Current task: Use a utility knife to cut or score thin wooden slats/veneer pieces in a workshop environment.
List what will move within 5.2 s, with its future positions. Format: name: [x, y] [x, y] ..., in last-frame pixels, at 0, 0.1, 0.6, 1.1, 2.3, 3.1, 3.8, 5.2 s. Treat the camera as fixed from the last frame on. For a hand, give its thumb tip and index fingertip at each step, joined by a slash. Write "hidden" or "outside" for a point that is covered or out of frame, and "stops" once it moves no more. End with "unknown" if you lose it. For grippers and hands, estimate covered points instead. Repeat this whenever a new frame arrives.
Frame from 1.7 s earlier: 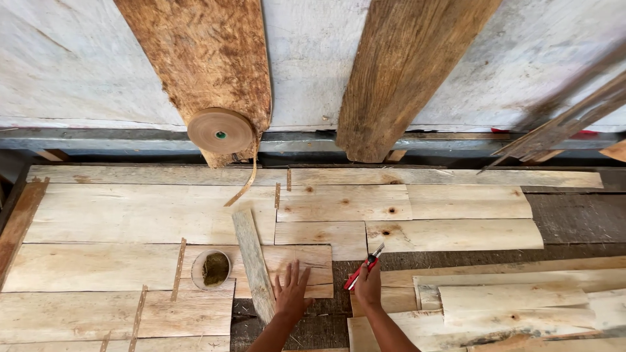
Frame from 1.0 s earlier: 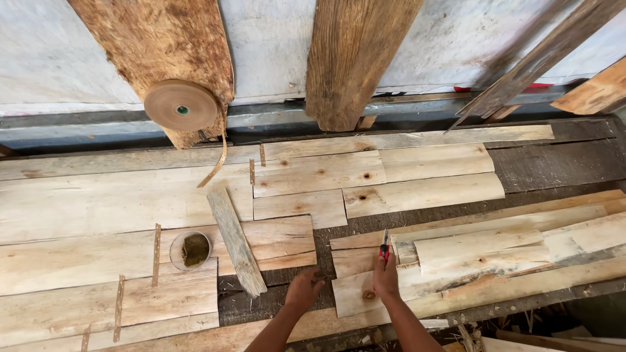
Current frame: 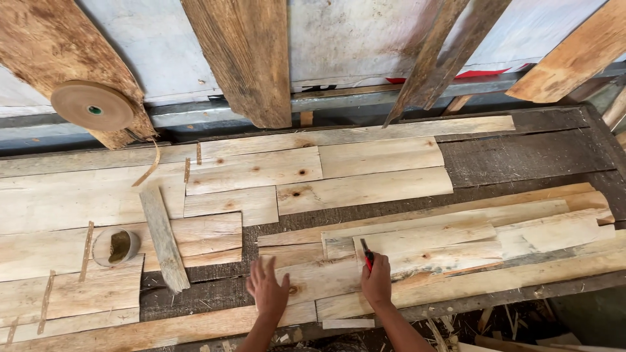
red utility knife: [368, 257] [365, 257] [350, 258] [355, 239] [337, 258] [355, 246] [330, 220] [361, 254]
short pale split veneer piece: [426, 242] [426, 242] [426, 242] [423, 231] [361, 249] [335, 222] [302, 175] [279, 171]
long pale veneer strip with knot and notched end: [445, 260] [445, 260] [445, 260] [445, 260] [445, 260] [445, 260] [445, 260] [373, 223]
left hand: [287, 276]/[272, 256] [302, 279]/[293, 259] [317, 288]/[307, 267] [320, 283]/[314, 266] [292, 263]/[298, 261] [266, 247]/[271, 241] [294, 271]/[289, 264] [244, 240]/[231, 244]
right hand: [366, 264]/[370, 254] [367, 266]/[370, 251] [354, 263]/[357, 244] [363, 248]/[360, 231] [333, 264]/[338, 260] [352, 231]/[350, 233] [320, 209]/[320, 209] [363, 238]/[362, 239]

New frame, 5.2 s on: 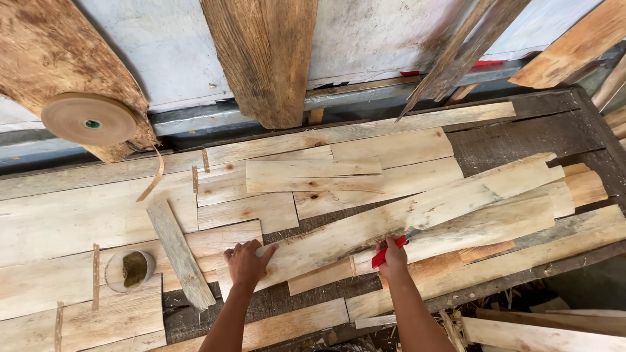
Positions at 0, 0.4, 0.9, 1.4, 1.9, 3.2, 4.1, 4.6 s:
red utility knife: [389, 251] [375, 245] [358, 236] [387, 259] [429, 265] [462, 272] [441, 261] [438, 264]
long pale veneer strip with knot and notched end: [396, 219] [381, 216] [364, 206] [344, 196] [339, 190] stops
wide veneer sheet with dark stain: [460, 234] [460, 234] [460, 234] [460, 234] [450, 237] [440, 228] [429, 200] [429, 200]
narrow orange-brown veneer strip: [445, 262] [445, 262] [445, 262] [445, 262] [445, 262] [436, 259] [400, 233] [400, 233]
wide cream veneer sheet: [560, 199] [560, 199] [560, 199] [560, 199] [560, 199] [560, 199] [560, 199] [474, 226]
left hand: [278, 247]/[262, 252] [305, 262]/[284, 223] [293, 257]/[277, 215] [312, 264]/[300, 231] [356, 278]/[348, 241] [390, 285]/[388, 270] stops
right hand: [390, 235]/[389, 236] [373, 229]/[373, 231] [356, 220]/[355, 222] [380, 250]/[381, 243] [426, 254]/[431, 248] [463, 261]/[471, 259] [436, 260]/[435, 253] [432, 264]/[433, 257]

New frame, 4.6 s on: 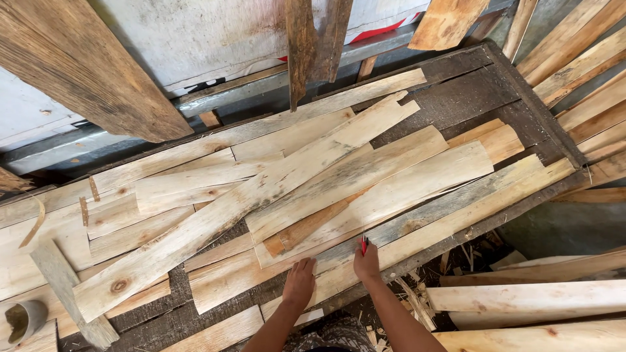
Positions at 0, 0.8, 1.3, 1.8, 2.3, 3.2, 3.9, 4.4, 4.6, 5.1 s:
red utility knife: [364, 245] [368, 247] [371, 249] [385, 260] [393, 263] [378, 241] [407, 188] [396, 177] [382, 178] [367, 170]
wide veneer sheet with dark stain: [346, 183] [346, 183] [346, 183] [346, 183] [346, 183] [346, 183] [346, 183] [346, 183] [346, 183] [345, 155]
narrow orange-brown veneer strip: [318, 219] [318, 219] [318, 219] [318, 219] [318, 219] [318, 219] [318, 219] [318, 219] [318, 219] [315, 204]
narrow grey-stained veneer strip: [425, 212] [421, 216] [422, 214] [423, 230] [435, 226] [387, 195] [382, 190] stops
wide cream veneer sheet: [386, 200] [420, 191] stops
left hand: [313, 278]/[314, 259] [303, 264]/[307, 256] [311, 267]/[308, 262] [308, 274]/[306, 270] [324, 304]/[315, 282] [315, 241]/[308, 226] [366, 212]/[355, 192] [372, 213]/[356, 195] [368, 204]/[349, 189] [347, 197]/[333, 186]
right hand: [358, 247]/[359, 239] [361, 248]/[360, 241] [362, 250]/[363, 241] [380, 241]/[378, 247] [391, 255]/[392, 256] [373, 231]/[368, 230] [406, 191]/[406, 177] [398, 179]/[395, 171] [386, 182]/[384, 174] [377, 174]/[367, 158]

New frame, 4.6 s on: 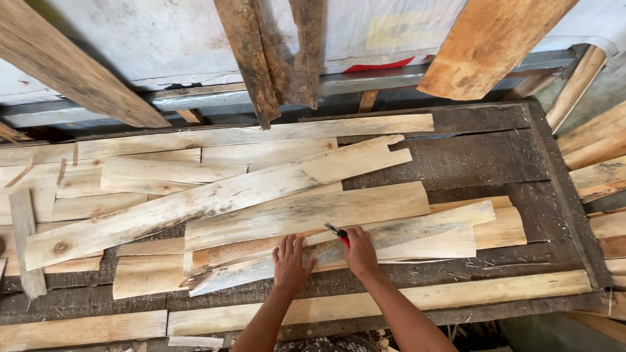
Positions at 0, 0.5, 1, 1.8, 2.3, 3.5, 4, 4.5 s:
red utility knife: [341, 236] [333, 220] [358, 201] [367, 224] [371, 235] [389, 216] [405, 171] [403, 146]
wide veneer sheet with dark stain: [308, 214] [303, 202] [299, 197] stops
narrow orange-brown veneer strip: [252, 249] [264, 240] [266, 236] [275, 240] [276, 251] [290, 228] stops
narrow grey-stained veneer strip: [342, 246] [345, 248] [345, 248] [345, 248] [345, 248] [360, 229] [379, 181] [383, 165]
left hand: [315, 260]/[301, 237] [300, 243]/[291, 226] [294, 234]/[289, 218] [301, 239]/[294, 222] [303, 247]/[298, 231] [352, 242]/[345, 212] [369, 195]/[362, 171] [364, 161]/[350, 144]
right hand: [345, 241]/[345, 232] [342, 228]/[337, 208] [352, 201]/[362, 197] [359, 213]/[358, 216] [361, 241]/[370, 230] [388, 232]/[388, 205] [404, 187]/[408, 162] [400, 148]/[403, 139]

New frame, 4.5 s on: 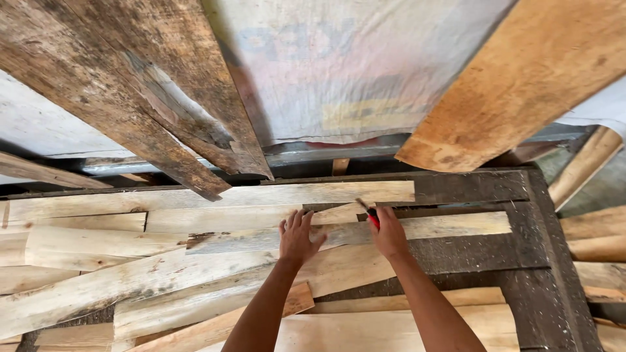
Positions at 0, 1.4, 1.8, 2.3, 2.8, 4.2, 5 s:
red utility knife: [372, 217] [346, 214] [350, 213] [356, 216] [355, 232] [382, 199] [387, 205]
narrow grey-stained veneer strip: [350, 234] [349, 234] [346, 234] [347, 233] [346, 231] [371, 188] [370, 185]
left hand: [325, 235]/[311, 212] [325, 218]/[305, 199] [324, 218]/[304, 199] [327, 223]/[305, 199] [327, 221]/[307, 199] [340, 201]/[337, 179] [339, 197]/[336, 176]
right hand: [368, 220]/[373, 208] [349, 221]/[348, 206] [353, 222]/[353, 205] [362, 222]/[360, 209] [348, 245]/[350, 217] [382, 204]/[386, 193] [384, 209]/[394, 191]

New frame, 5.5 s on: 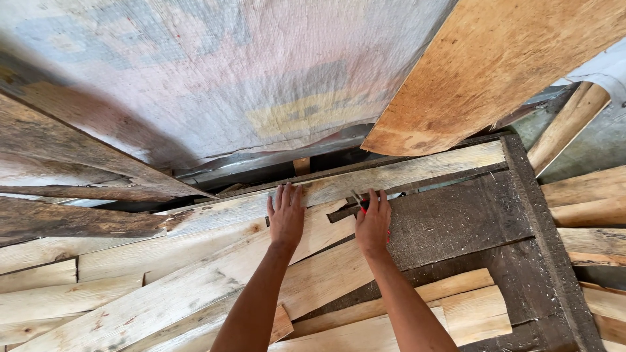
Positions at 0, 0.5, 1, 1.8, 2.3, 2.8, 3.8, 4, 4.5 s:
red utility knife: [362, 207] [375, 203] [389, 199] [396, 203] [398, 202] [398, 201] [394, 182] stops
left hand: [303, 209]/[298, 186] [303, 209]/[299, 186] [302, 209]/[299, 187] [345, 205]/[345, 184] [337, 200]/[347, 178] [336, 199]/[353, 180] [350, 205]/[359, 180] stops
right hand: [360, 210]/[373, 189] [371, 205]/[384, 186] [380, 196]/[389, 185] [391, 195]/[397, 185] [393, 194]/[398, 185] [393, 194]/[397, 185] [393, 195]/[403, 171] [391, 196]/[400, 172] [389, 197]/[398, 171]

